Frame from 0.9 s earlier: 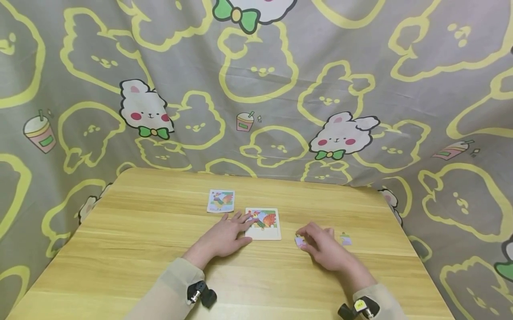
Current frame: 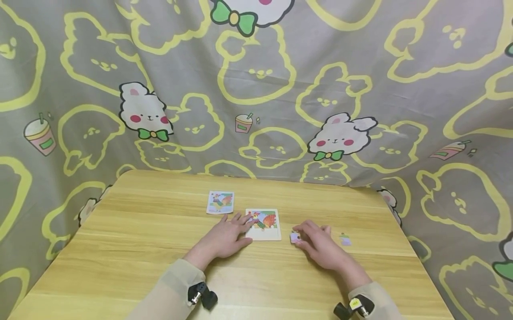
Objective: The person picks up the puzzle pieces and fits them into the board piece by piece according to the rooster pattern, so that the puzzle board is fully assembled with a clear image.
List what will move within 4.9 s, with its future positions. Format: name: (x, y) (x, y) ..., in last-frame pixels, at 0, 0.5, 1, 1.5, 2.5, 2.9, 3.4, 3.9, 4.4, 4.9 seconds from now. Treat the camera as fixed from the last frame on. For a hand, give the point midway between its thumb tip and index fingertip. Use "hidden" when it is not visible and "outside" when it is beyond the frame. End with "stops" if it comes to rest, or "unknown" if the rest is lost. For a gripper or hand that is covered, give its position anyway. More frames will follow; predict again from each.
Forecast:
small lavender puzzle piece: (295, 237) (285, 235) (272, 232) (260, 234) (252, 233) stops
right hand: (294, 238) (284, 236) (269, 232) (257, 233) (252, 232) (252, 232) (252, 232) (252, 233) (266, 233) (295, 236)

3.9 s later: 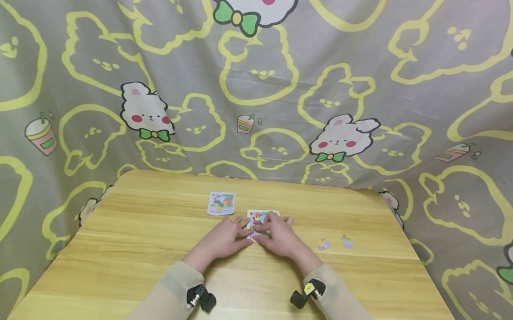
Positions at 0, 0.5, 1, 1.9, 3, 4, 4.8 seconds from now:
yellow and lavender puzzle piece: (323, 244) (323, 244) (324, 244) (325, 244) (322, 245) (314, 239) (294, 238)
right hand: (253, 235) (268, 235) (296, 238) (322, 248) (322, 248) (313, 240) (292, 239)

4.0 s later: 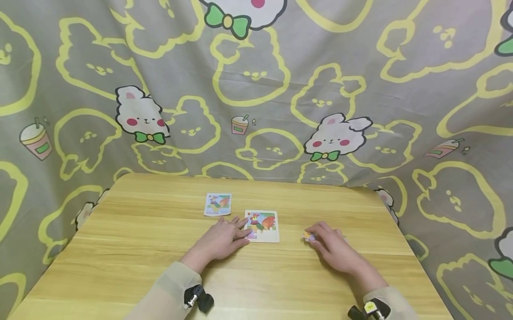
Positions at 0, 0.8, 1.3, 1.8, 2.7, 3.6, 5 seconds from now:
yellow and lavender puzzle piece: (309, 237) (289, 237) (283, 236) (271, 234) (262, 234) stops
right hand: (309, 238) (287, 238) (281, 237) (271, 235) (261, 236) (265, 236) (297, 235)

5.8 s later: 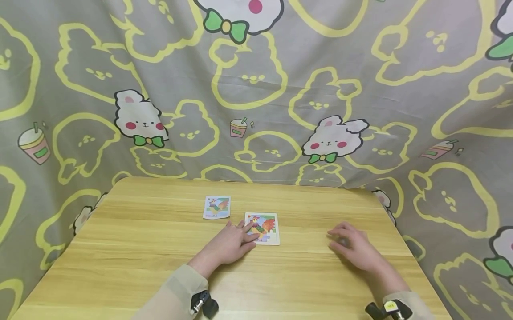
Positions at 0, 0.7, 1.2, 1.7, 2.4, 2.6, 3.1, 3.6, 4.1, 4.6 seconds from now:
green and lavender puzzle piece: (342, 242) (342, 242) (341, 241) (338, 241) (316, 237) (309, 235) (296, 232) (285, 233) (276, 234) (272, 235)
right hand: (330, 241) (339, 241) (340, 242) (337, 242) (315, 237) (309, 234) (294, 232) (283, 234) (274, 236) (269, 236)

